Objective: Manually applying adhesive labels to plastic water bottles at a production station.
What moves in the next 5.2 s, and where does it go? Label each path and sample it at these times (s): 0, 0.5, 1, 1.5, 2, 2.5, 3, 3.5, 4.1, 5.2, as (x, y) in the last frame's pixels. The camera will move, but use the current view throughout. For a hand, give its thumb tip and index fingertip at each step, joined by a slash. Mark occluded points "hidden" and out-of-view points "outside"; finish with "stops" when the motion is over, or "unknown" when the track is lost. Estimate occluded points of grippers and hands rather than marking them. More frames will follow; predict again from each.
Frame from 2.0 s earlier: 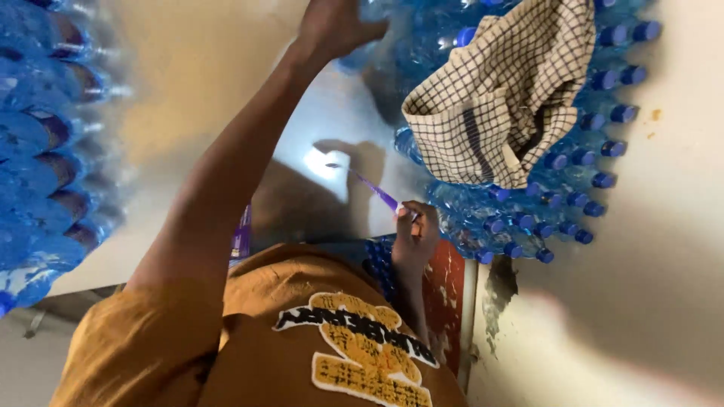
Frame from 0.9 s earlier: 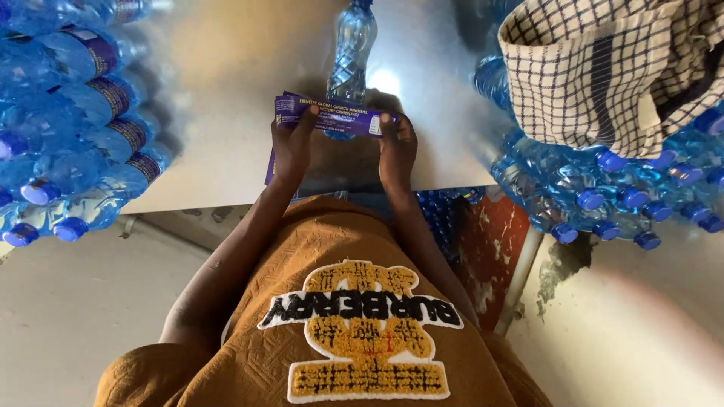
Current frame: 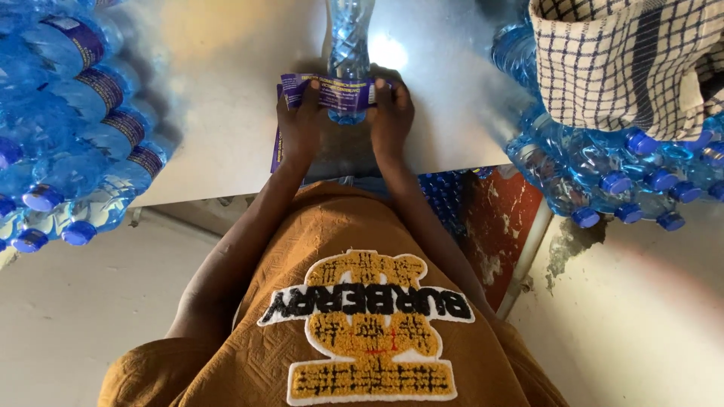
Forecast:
blue plastic water bottle: (348, 51) (348, 51) (348, 51) (348, 51) (348, 51) (284, 49) (277, 39) (303, 43) (341, 181) (71, 84)
purple adhesive label: (339, 94) (327, 101) (314, 91) (315, 92) (315, 91) (279, 84) (264, 92) (238, 156) (282, 259) hidden
left hand: (314, 82)/(316, 88) (299, 88)/(301, 96) (296, 83)/(298, 86) (289, 84)/(296, 88) (285, 79)/(294, 86) (285, 98)/(289, 98) (237, 85)/(245, 86) (253, 168)/(236, 112) (274, 271)/(257, 251) (122, 103)/(54, 81)
right hand: (380, 80)/(379, 78) (377, 86)/(373, 89) (365, 70)/(362, 82) (367, 77)/(369, 71) (354, 73)/(353, 67) (303, 58)/(290, 57) (247, 13)/(260, 21) (331, 78)/(233, 30) (446, 131)/(302, 172) (90, 83)/(65, 30)

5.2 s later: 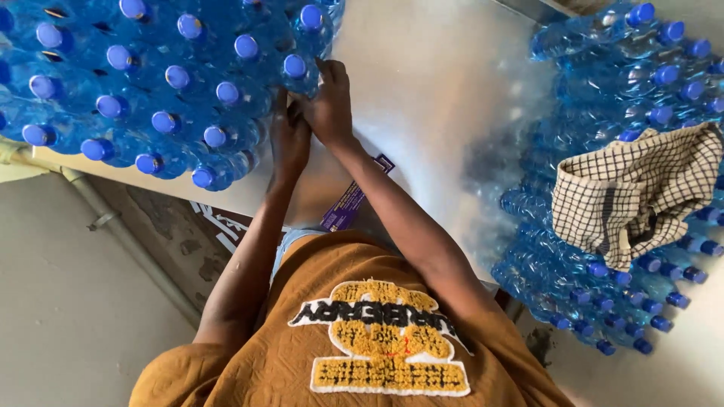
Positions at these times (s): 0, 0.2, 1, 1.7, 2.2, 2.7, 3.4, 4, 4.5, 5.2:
blue plastic water bottle: (301, 79) (291, 68) (303, 84) (303, 84) (303, 84) (303, 84) (303, 84) (303, 84) (303, 84) hidden
purple adhesive label: hidden hidden (359, 193) (395, 176) (379, 180) (339, 208) (364, 190) (269, 249) (115, 292) (496, 158)
left hand: (305, 106)/(287, 72) (291, 106)/(274, 73) (355, 161)/(349, 147) (411, 151)/(409, 147) (386, 186)/(379, 176) (330, 182)/(320, 184) (307, 222)/(291, 199) (287, 229)/(292, 226) (76, 352)/(89, 347) (537, 92)/(549, 36)
right hand: (289, 86)/(309, 56) (279, 84)/(305, 52) (389, 162)/(389, 165) (438, 168)/(436, 155) (389, 164)/(383, 166) (344, 193)/(340, 199) (368, 200)/(363, 196) (314, 219)/(317, 209) (292, 238)/(283, 231) (507, 198)/(509, 193)

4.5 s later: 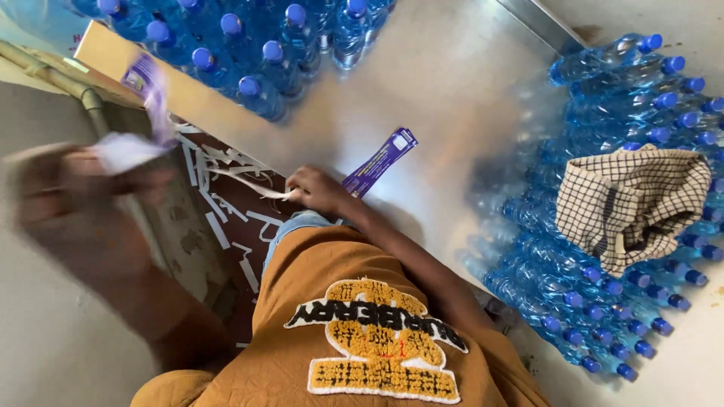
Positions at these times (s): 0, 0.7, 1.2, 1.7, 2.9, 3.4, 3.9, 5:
blue plastic water bottle: hidden hidden (499, 97) (470, 126) (460, 132) (454, 127) (438, 117) (535, 123)
purple adhesive label: (150, 107) (506, 146) (534, 153) (444, 134) (432, 146) (431, 142) (418, 134) (477, 122)
left hand: (98, 145)/(105, 157) (551, 87)/(568, 37) (525, 93)/(512, 87) (455, 158)/(448, 143) (445, 132)/(435, 131) (433, 122)/(430, 125) (407, 143)/(405, 142) (491, 139)/(479, 106)
right hand: (297, 189)/(290, 181) (511, 183)/(513, 181) (547, 188)/(544, 188) (476, 165)/(470, 170) (458, 173)/(446, 176) (453, 151)/(446, 154) (457, 128)/(443, 121) (595, 148)/(571, 94)

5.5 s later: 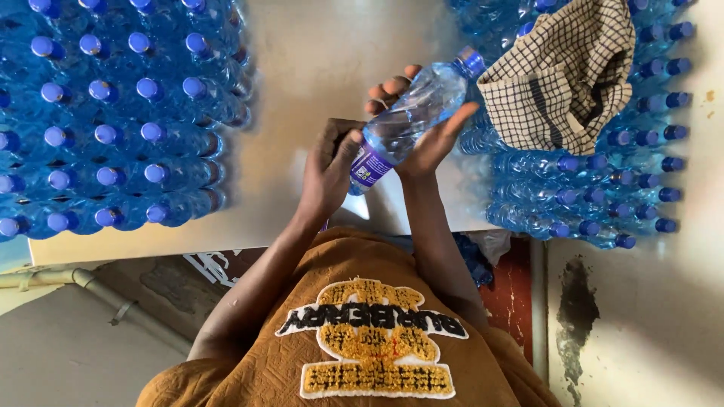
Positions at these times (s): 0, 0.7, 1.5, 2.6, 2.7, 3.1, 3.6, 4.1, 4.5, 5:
blue plastic water bottle: (412, 118) (285, 42) hidden hidden hidden hidden hidden hidden hidden hidden
purple adhesive label: hidden hidden hidden (330, 191) (328, 191) (328, 178) (306, 172) (296, 197) (331, 145) (276, 229)
left hand: (356, 135)/(364, 131) (271, 180)/(277, 180) (283, 160)/(288, 162) (335, 160)/(333, 152) (333, 160)/(333, 152) (332, 135)/(336, 137) (305, 146)/(296, 142) (284, 178)/(274, 166) (229, 255)/(223, 252) (266, 222)/(262, 215)
right hand: (466, 111)/(404, 76) (275, 47)/(289, 33) (310, 129)/(309, 111) (347, 160)/(352, 150) (345, 159)/(347, 153) (352, 138)/(352, 128) (314, 158)/(314, 157) (290, 179)/(294, 184) (363, 136)/(371, 143) (279, 218)/(274, 208)

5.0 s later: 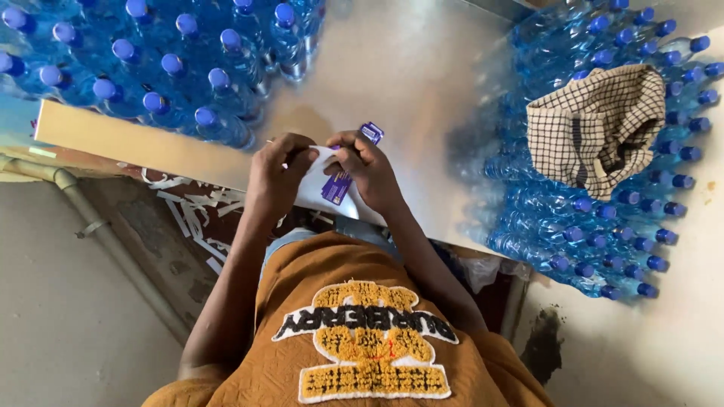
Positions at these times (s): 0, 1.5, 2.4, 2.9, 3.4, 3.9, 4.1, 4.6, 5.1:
blue plastic water bottle: hidden hidden (528, 96) (415, 100) (421, 89) (421, 89) (421, 89) (421, 89) (398, 90)
purple adhesive label: (326, 164) (495, 173) (467, 165) (407, 108) (403, 120) (400, 118) (400, 119) (398, 121) (380, 116)
left hand: (319, 153)/(317, 146) (502, 109)/(515, 78) (519, 107)/(523, 79) (429, 114)/(412, 115) (398, 109)/(395, 110) (398, 106)/(388, 110) (399, 105)/(390, 110) (393, 106)/(389, 109) (368, 103)/(369, 108)
right hand: (335, 152)/(330, 143) (505, 197)/(505, 197) (513, 179)/(516, 180) (444, 121)/(444, 130) (435, 123)/(430, 134) (433, 123)/(428, 131) (432, 124)/(427, 131) (427, 124)/(423, 133) (403, 110)/(399, 118)

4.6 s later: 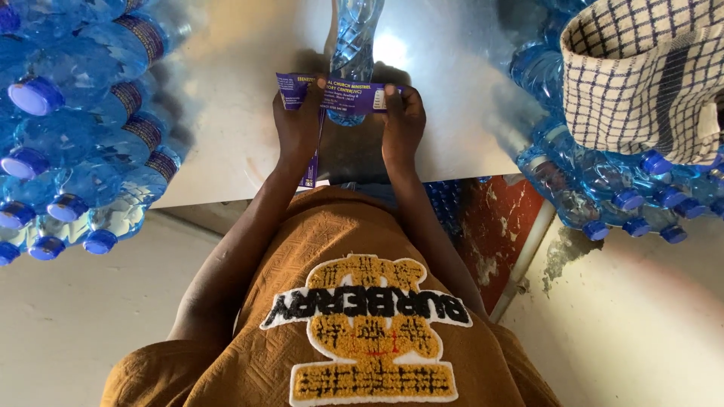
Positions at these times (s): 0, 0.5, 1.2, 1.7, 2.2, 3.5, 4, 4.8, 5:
blue plastic water bottle: (352, 54) (320, 56) (303, 42) (336, 145) (394, 261) outside hidden hidden hidden
purple adhesive label: (342, 96) (316, 89) (293, 84) (288, 176) (346, 259) hidden hidden hidden hidden
purple adhesive label: hidden hidden hidden hidden hidden hidden (303, 136) (266, 209) (256, 231)
left hand: (325, 77)/(323, 79) (291, 66)/(297, 73) (275, 66)/(270, 64) (318, 178)/(283, 139) (331, 270)/(326, 215) (252, 188)/(256, 179) (265, 179)/(263, 167) (253, 211)/(252, 195) (241, 226)/(240, 207)
right hand: (389, 83)/(389, 88) (343, 78)/(345, 78) (287, 21)/(297, 12) (412, 103)/(335, 50) (512, 174)/(387, 177) outside (306, 85)/(303, 80) (284, 181)/(283, 178) (258, 214)/(262, 214)

